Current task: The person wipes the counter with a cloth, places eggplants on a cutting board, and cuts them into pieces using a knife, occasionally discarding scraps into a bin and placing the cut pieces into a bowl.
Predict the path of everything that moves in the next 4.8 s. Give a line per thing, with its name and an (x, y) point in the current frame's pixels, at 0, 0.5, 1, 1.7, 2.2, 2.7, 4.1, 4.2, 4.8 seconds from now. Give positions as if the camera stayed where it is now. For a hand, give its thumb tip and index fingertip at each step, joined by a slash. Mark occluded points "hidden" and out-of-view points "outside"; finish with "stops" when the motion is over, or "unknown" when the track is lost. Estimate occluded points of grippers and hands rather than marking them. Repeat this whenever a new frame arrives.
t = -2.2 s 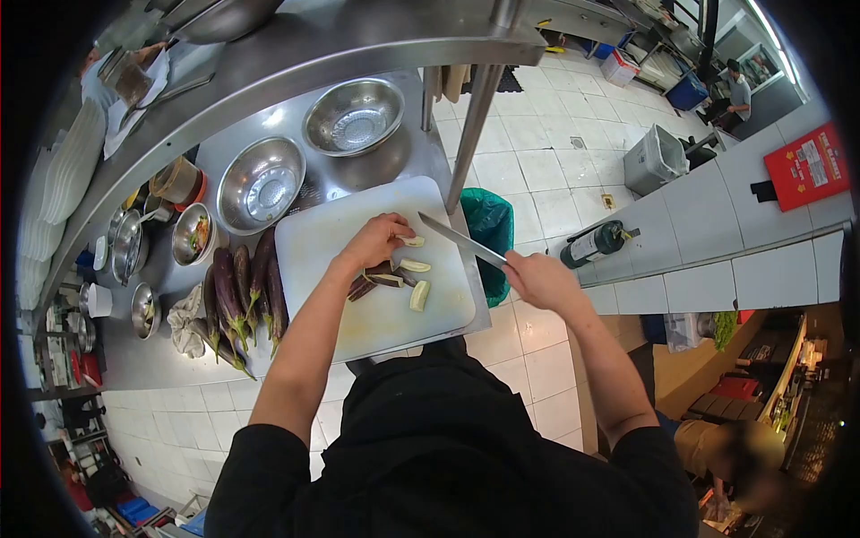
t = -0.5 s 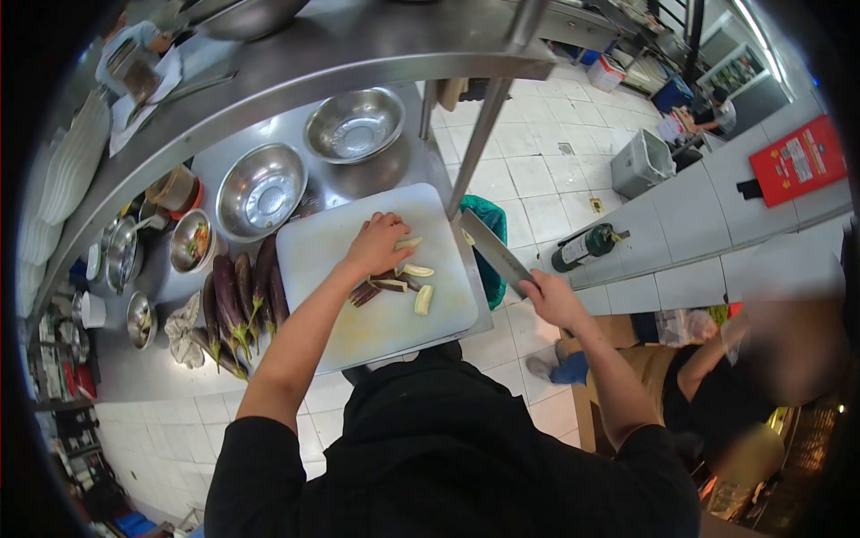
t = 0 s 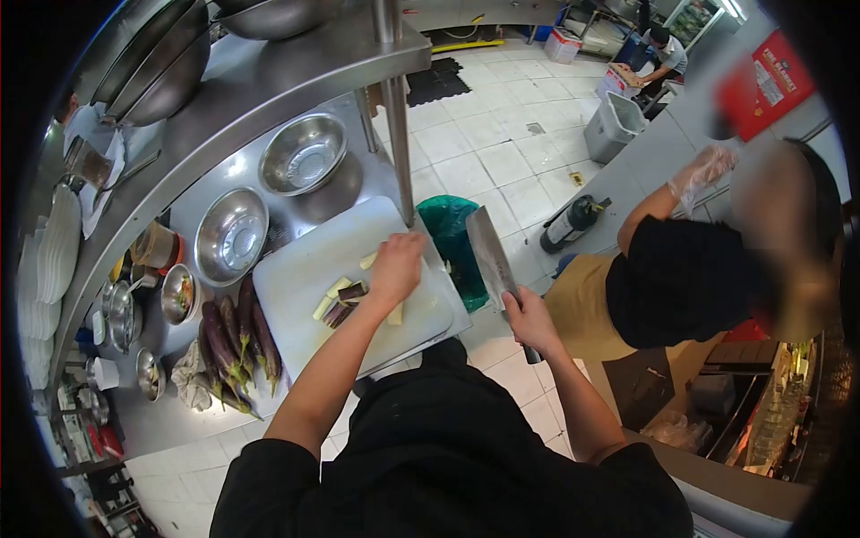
steel cleaver: (494, 266) (423, 261) (368, 280) (433, 234) (463, 227) (476, 234) (453, 227) (463, 220) (449, 239)
pale eggplant wedge: (374, 254) (382, 250) (414, 243) (408, 265) (421, 273) (434, 270) (442, 251) (443, 246) (375, 269)
left hand: (416, 261)/(425, 241) (378, 265)/(378, 256) (414, 292)/(402, 268) (406, 280)/(401, 267) (412, 288)/(412, 276) (428, 281)/(424, 274) (443, 267)/(434, 262) (441, 266)/(433, 261) (377, 274)/(368, 267)
right hand: (504, 297)/(510, 305) (456, 307)/(460, 290) (445, 305)/(437, 271) (444, 301)/(447, 286) (463, 297)/(460, 296) (475, 291)/(470, 293) (483, 287)/(493, 274) stops

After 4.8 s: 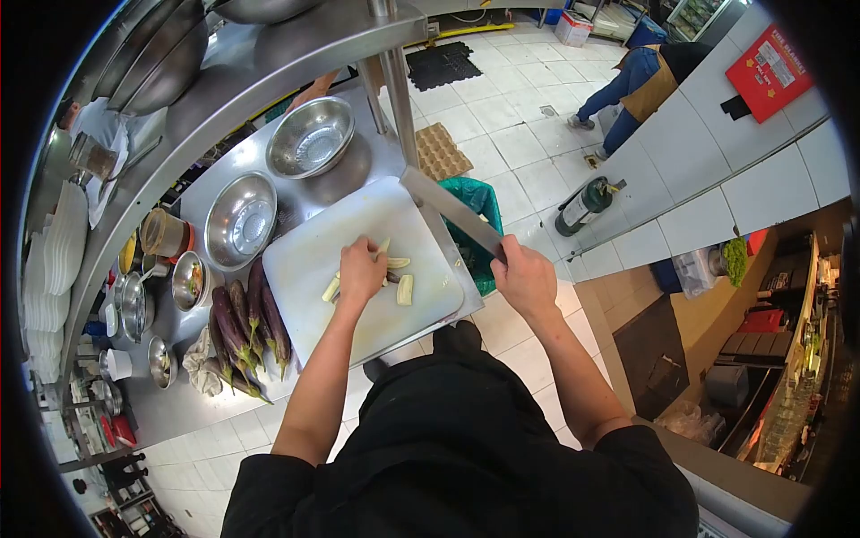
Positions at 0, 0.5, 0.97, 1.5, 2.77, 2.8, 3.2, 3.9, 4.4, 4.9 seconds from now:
steel cleaver: (457, 215) (472, 236) (445, 290) (352, 278) (277, 269) (285, 267) (446, 258) (416, 296) (433, 291) (405, 286)
bunch of cut eggplant pieces: (384, 280) (384, 280) (360, 283) (332, 238) (249, 218) (247, 230) stops
slender purple eggplant: (255, 293) (255, 293) (255, 293) (255, 293) (255, 293) (256, 293) (260, 290) (369, 300) (368, 293) (358, 293)
left hand: (385, 253)/(376, 246) (489, 182)/(492, 164) (416, 271)/(385, 244) (339, 234)/(321, 222) (236, 220)/(220, 222) (235, 227)/(220, 229) (255, 309)/(243, 297) (393, 295)/(398, 279) (388, 278)/(390, 273) (359, 271)/(347, 252)
right hand: (496, 259)/(504, 249) (498, 257)/(501, 248) (463, 311)/(461, 321) (346, 284)/(351, 294) (296, 293)/(305, 301) (305, 296)/(314, 302) (451, 298)/(459, 302) (446, 352)/(448, 340) (447, 316)/(447, 319) (415, 312)/(419, 318)

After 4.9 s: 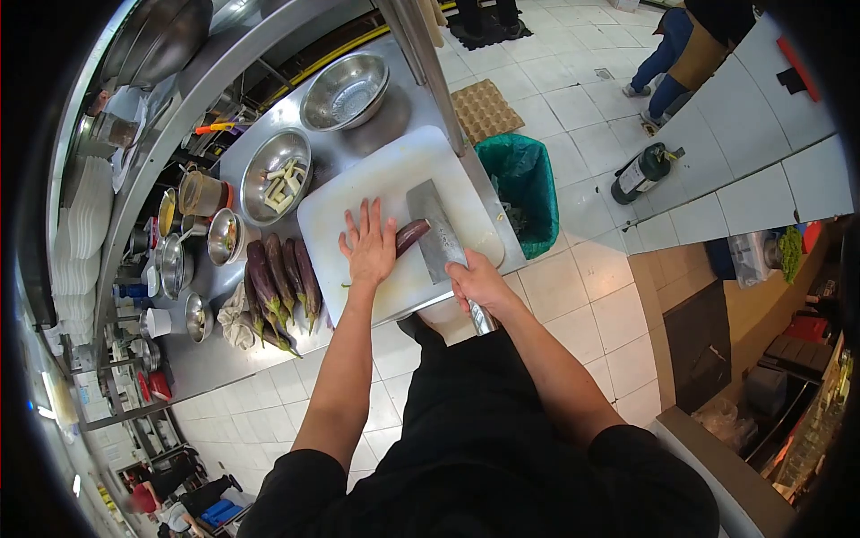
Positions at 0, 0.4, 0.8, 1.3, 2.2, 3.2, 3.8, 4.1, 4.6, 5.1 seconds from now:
steel cleaver: (438, 237) (404, 276) (408, 283) (499, 231) (419, 248) (439, 210) (366, 214) (356, 240) (337, 251) (476, 203)
slender purple eggplant: (394, 246) (388, 249) (382, 243) (395, 257) (387, 255) (369, 254) (361, 242) (362, 238) (350, 240) (358, 239)
left hand: (392, 221)/(380, 202) (354, 224)/(341, 208) (352, 226)/(337, 214) (410, 258)/(404, 239) (374, 266)/(372, 257) (382, 270)/(371, 248) (371, 264)/(366, 238) (365, 270)/(361, 251) (348, 285)/(344, 273) (346, 258)/(339, 254)
right hand: (448, 265)/(452, 273) (413, 297)/(419, 301) (422, 306)/(427, 307) (513, 270)/(510, 275) (429, 276)/(433, 281) (464, 250)/(472, 241) (407, 262)/(410, 252) (398, 279)/(401, 271) (378, 290)/(382, 279) (492, 231)/(492, 244)

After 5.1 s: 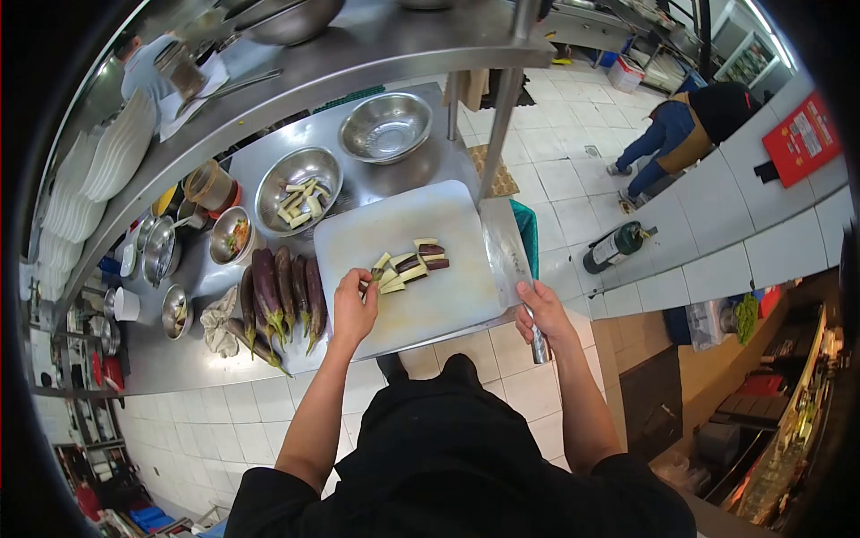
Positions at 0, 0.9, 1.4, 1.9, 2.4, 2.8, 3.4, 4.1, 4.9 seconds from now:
steel cleaver: (508, 258) (531, 277) (425, 302) (368, 229) (378, 305) (362, 269) (464, 275) (486, 272) (461, 285)
slender purple eggplant: (407, 265) (407, 265) (392, 258) (287, 197) hidden hidden hidden hidden hidden
plump purple eggplant: (266, 286) (266, 286) (266, 286) (266, 286) (266, 286) (313, 284) (412, 278) (407, 266) (413, 271)
left hand: (375, 286)/(369, 280) (471, 235)/(461, 227) (437, 250)/(420, 232) (336, 199)/(325, 195) (376, 263)/(369, 252) (262, 191)/(254, 189) (427, 295)/(435, 275) (435, 257)/(434, 253) (435, 260)/(432, 259)
right hand: (518, 283)/(514, 294) (538, 306)/(535, 316) (420, 315)/(424, 318) (381, 255)/(386, 264) (374, 325)/(377, 331) (371, 298)/(375, 304) (474, 318)/(477, 312) (482, 298)/(482, 302) (456, 310)/(457, 315)

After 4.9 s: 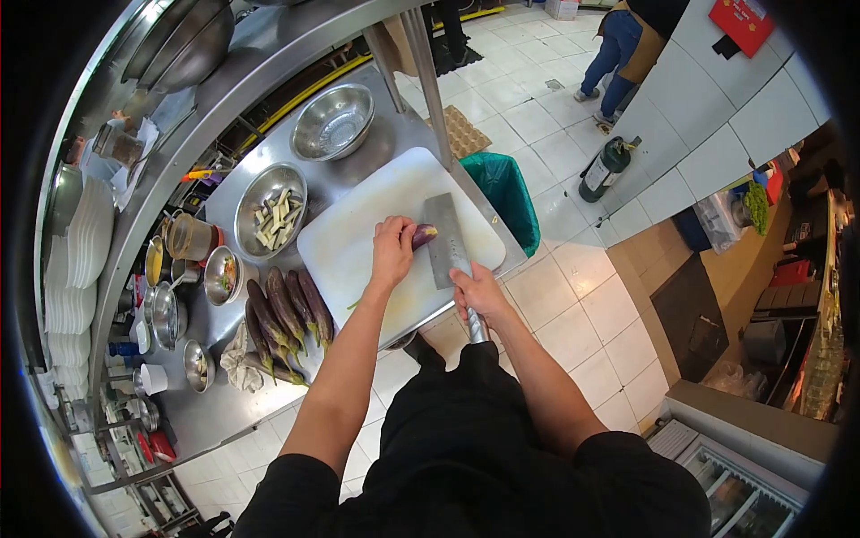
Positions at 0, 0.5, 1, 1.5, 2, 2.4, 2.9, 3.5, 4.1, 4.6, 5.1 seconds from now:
steel cleaver: (447, 243) (424, 249) (399, 307) (481, 265) (459, 215) (454, 234) (422, 237) (405, 265) (456, 228) (384, 225) (364, 241)
plump purple eggplant: (400, 247) (401, 251) (399, 251) (389, 246) (394, 241) (396, 244) (387, 247) (380, 253) (377, 244) (376, 242) (365, 244)
left hand: (414, 228)/(412, 228) (395, 229)/(393, 226) (368, 238)/(353, 225) (396, 254)/(394, 235) (413, 238)/(410, 227) (416, 241)/(415, 232) (385, 249)/(385, 239) (358, 266)/(356, 260) (360, 260)/(352, 248) (381, 255)/(378, 230) (363, 263)/(360, 242)
right hand: (450, 270)/(453, 275) (428, 267)/(435, 276) (406, 322)/(415, 327) (505, 295)/(509, 298) (467, 241)/(466, 248) (463, 261)/(467, 269) (427, 263)/(433, 271) (410, 287)/(415, 294) (470, 272)/(478, 270) (422, 260)/(425, 253) (399, 279)/(403, 271)

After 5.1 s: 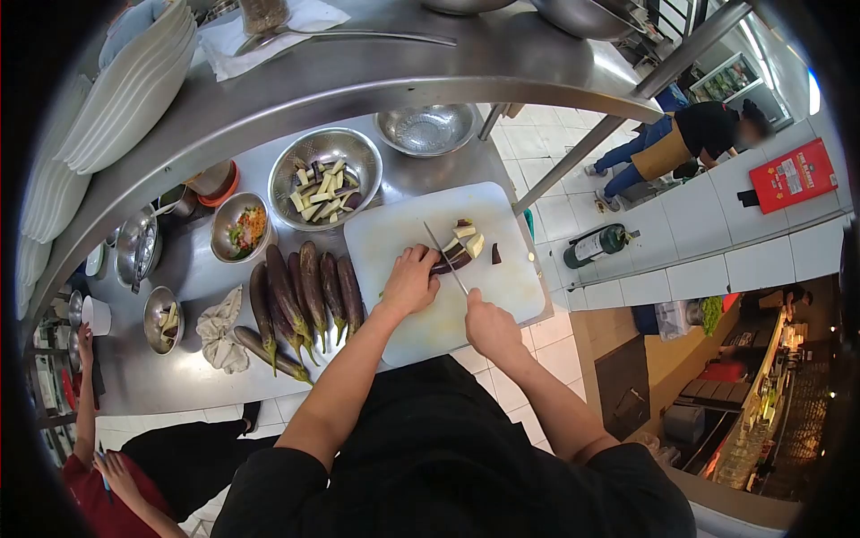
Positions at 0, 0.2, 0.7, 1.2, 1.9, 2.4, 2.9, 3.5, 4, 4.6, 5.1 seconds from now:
steel cleaver: (447, 261) (442, 244) (429, 283) (528, 302) (491, 301) (412, 210) (475, 314) (414, 257) (451, 276) (350, 286) hidden
plump purple eggplant: (438, 261) (440, 260) (446, 259) (479, 259) (475, 267) (348, 175) hidden hidden hidden hidden hidden
left hand: (432, 279)/(437, 258) (427, 280)/(428, 258) (420, 289)/(414, 278) (542, 243)/(542, 229) (505, 253)/(475, 231) (387, 157)/(363, 151) (457, 287)/(436, 262) (361, 175)/(324, 166) (309, 335)/(289, 327) (170, 370)/(157, 376) (154, 376)/(146, 374)
right hand: (476, 310)/(477, 303) (467, 285)/(471, 279) (468, 326)/(470, 318) (532, 324)/(530, 326) (486, 312)/(490, 316) (432, 237)/(434, 247) (484, 343)/(483, 341) (443, 283)/(445, 289) (478, 320)/(477, 300) (338, 310)/(338, 302) (107, 254)/(106, 243)

